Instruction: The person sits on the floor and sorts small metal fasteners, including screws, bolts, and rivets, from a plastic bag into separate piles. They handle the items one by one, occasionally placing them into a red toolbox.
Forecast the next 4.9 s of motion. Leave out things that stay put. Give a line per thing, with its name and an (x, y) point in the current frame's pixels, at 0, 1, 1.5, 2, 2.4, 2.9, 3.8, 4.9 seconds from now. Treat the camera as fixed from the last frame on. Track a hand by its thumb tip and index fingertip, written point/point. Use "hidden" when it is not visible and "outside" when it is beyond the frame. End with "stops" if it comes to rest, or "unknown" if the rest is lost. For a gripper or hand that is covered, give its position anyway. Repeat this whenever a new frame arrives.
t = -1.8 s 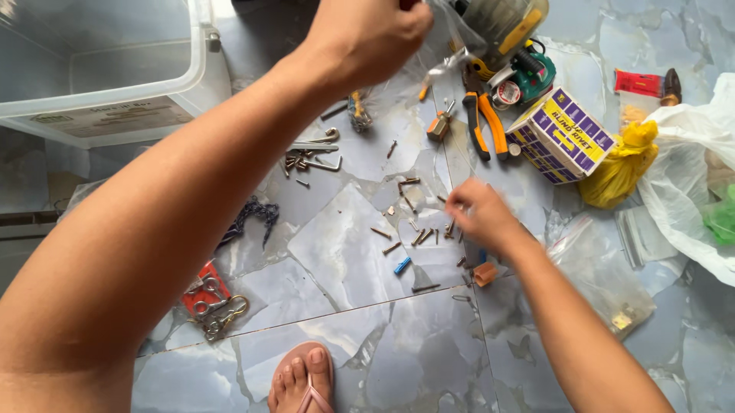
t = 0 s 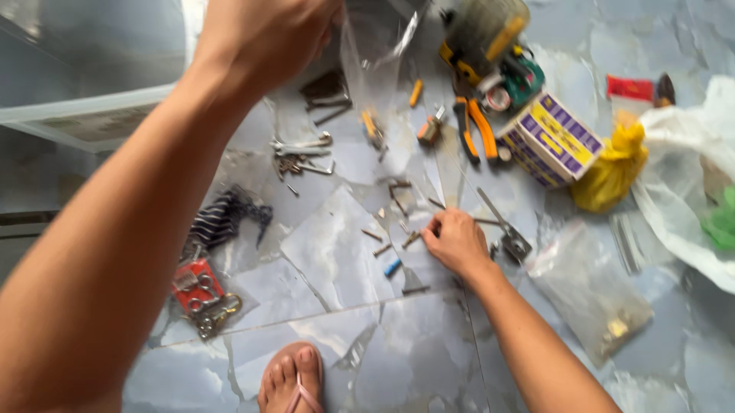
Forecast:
long clear plastic bag with wall plugs: hidden (266, 170) (264, 167) (278, 177) (284, 172) (290, 170) (300, 166) (271, 221)
right hand: (427, 231)/(436, 233) (413, 170)/(411, 159) (416, 108)/(410, 102) (357, 100)/(355, 96) (390, 140)/(381, 133) (370, 166)/(369, 149) (414, 186)/(416, 182) (398, 194)/(414, 191)

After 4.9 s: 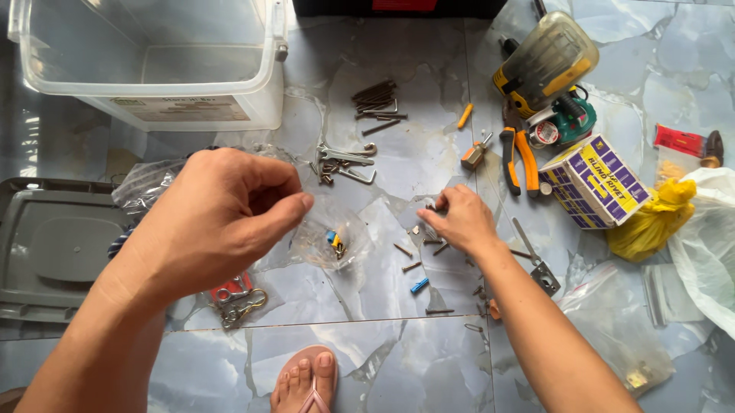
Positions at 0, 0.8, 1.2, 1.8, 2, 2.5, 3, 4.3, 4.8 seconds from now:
long clear plastic bag with wall plugs: (327, 229) (351, 234) (424, 223) (399, 216) (402, 215) (414, 206) (466, 197) (464, 186) (478, 199)
dark anchor bolt: (517, 286) (517, 286) (517, 286) (517, 286) (517, 286) (517, 286) (517, 286) (513, 276) (505, 255)
left hand: (311, 199)/(292, 218) (341, 203)/(320, 224) (419, 186)/(400, 200) (452, 128)/(441, 147) (456, 121)/(446, 144) (472, 121)/(449, 141) (485, 144)/(457, 155) (450, 150)/(445, 186) (468, 192)/(459, 224)
right hand: (428, 212)/(443, 210) (457, 193)/(460, 190) (516, 152)/(502, 164) (473, 133)/(466, 148) (457, 152)/(450, 169) (471, 154)/(471, 164) (515, 108)/(487, 126) (512, 272)/(504, 263) (557, 173)/(545, 164)

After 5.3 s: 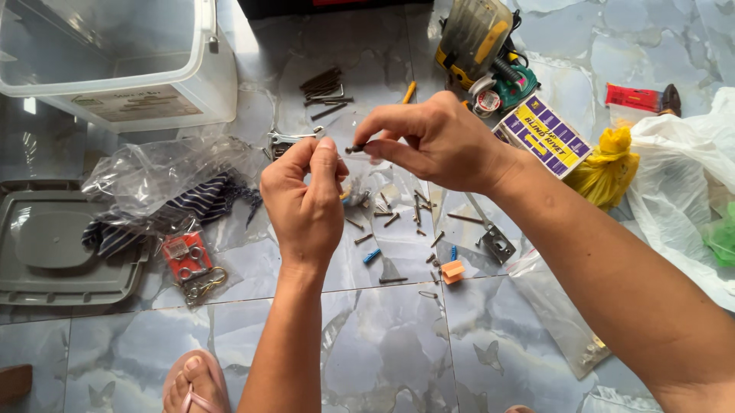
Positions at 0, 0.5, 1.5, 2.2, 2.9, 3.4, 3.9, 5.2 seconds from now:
long clear plastic bag with wall plugs: (357, 178) (375, 175) (343, 216) (385, 164) (292, 168) (268, 175) (309, 129) (369, 72)
dark anchor bolt: (357, 148) (381, 134) hidden hidden hidden hidden hidden hidden
left hand: (326, 137)/(340, 171) (349, 147)/(356, 178) (331, 260)/(319, 281) (373, 156)/(377, 184) (255, 153)/(269, 180) (231, 155)/(242, 172) (283, 78)/(292, 111) (97, 191)/(73, 178)
right hand: (373, 148)/(366, 137) (395, 129)/(388, 134) (312, 135)/(313, 130) (494, 262)/(514, 229) (484, 238)/(483, 234) (506, 209)/(506, 210) (493, 226)/(495, 220) (444, 200)/(440, 206)

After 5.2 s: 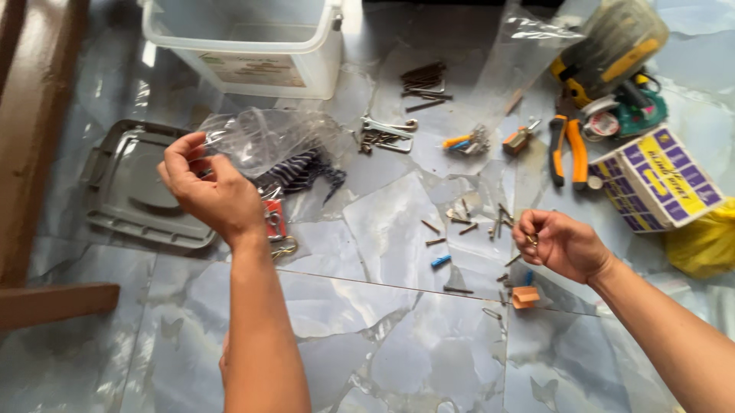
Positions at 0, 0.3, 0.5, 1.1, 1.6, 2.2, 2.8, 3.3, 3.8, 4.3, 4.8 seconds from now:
crinkled clear plastic bag with small screws: (255, 138) (270, 122) (300, 134) (393, 159) (390, 195) (402, 162) (365, 158) (423, 176) (374, 145) (420, 171) (420, 171)
orange plastic clip: (525, 297) (525, 297) (525, 297) (525, 297) (525, 297) (525, 297) (525, 297) (525, 297) (525, 297) (525, 297) (518, 282)
left hand: (214, 153)/(197, 136) (250, 125)/(212, 113) (296, 134)/(278, 125) (392, 151)/(389, 156) (434, 217)/(438, 227) (356, 121)/(368, 155) (340, 90)/(336, 113) (389, 151)/(381, 163) (398, 186)/(369, 131) (441, 262)/(440, 243) (450, 270)/(449, 255)
right hand: (534, 227)/(526, 232) (532, 213)/(541, 227) (512, 226)/(514, 220) (553, 186)/(543, 201) (456, 195)/(434, 203) (479, 149)/(456, 115) (524, 209)/(527, 204) (514, 193)/(511, 188) (520, 259)/(520, 250) (539, 232)/(545, 243) (536, 260)/(537, 265)

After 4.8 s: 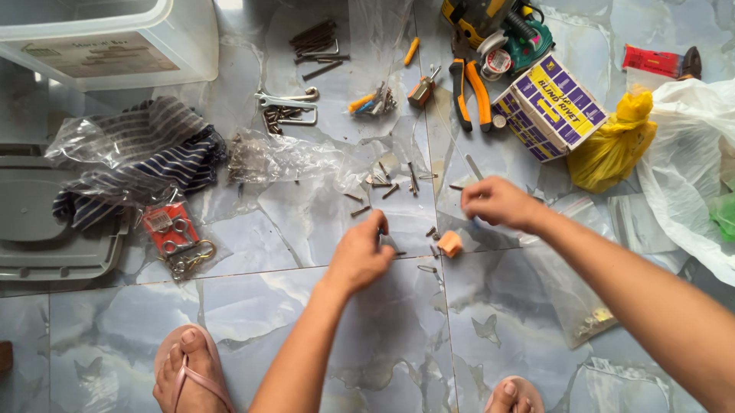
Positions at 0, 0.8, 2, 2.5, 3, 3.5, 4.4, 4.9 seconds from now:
long clear plastic bag with wall plugs: (377, 48) (377, 48) (377, 48) (380, 17) (381, 13) (383, 22) (382, 22) (379, 17)
orange plastic clip: (450, 242) hidden (514, 221) stops
long black screw: (397, 254) (414, 232) hidden hidden hidden hidden hidden hidden
left hand: (385, 244)/(381, 229) (412, 229)/(414, 235) outside outside outside outside outside outside
right hand: (466, 215)/(469, 220) (474, 236)/(473, 221) (466, 45)/(462, 70) outside outside outside outside outside

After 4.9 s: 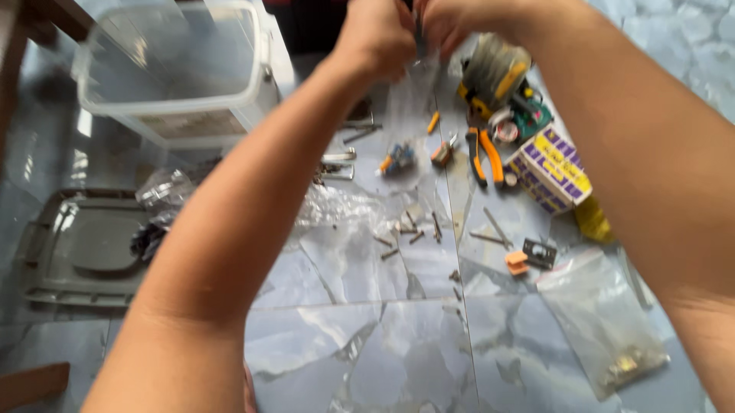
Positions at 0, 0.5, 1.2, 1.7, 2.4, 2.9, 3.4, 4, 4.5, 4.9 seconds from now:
long clear plastic bag with wall plugs: (408, 115) (395, 149) (372, 95) stops
handful of metal screws: (411, 233) (411, 233) (411, 233) (409, 232) (411, 221) hidden hidden (394, 228) (411, 217) (397, 207)
left hand: (404, 45)/(412, 45) (422, 71)/(420, 72) (377, 253)/(390, 244) (382, 248)/(385, 245) (404, 230)/(399, 227) (404, 234)/(405, 231) (404, 238)/(401, 236) (389, 218)/(394, 220) (399, 195)/(417, 189) (389, 178)/(405, 187)
right hand: (434, 49)/(423, 47) (433, 229)/(445, 225) (443, 212)/(443, 210) (421, 246)/(421, 237) (447, 219)/(444, 225) (414, 221)/(419, 220) (416, 234)/(417, 227) (405, 219)/(415, 225) (408, 186)/(414, 188) (426, 212)/(428, 206)

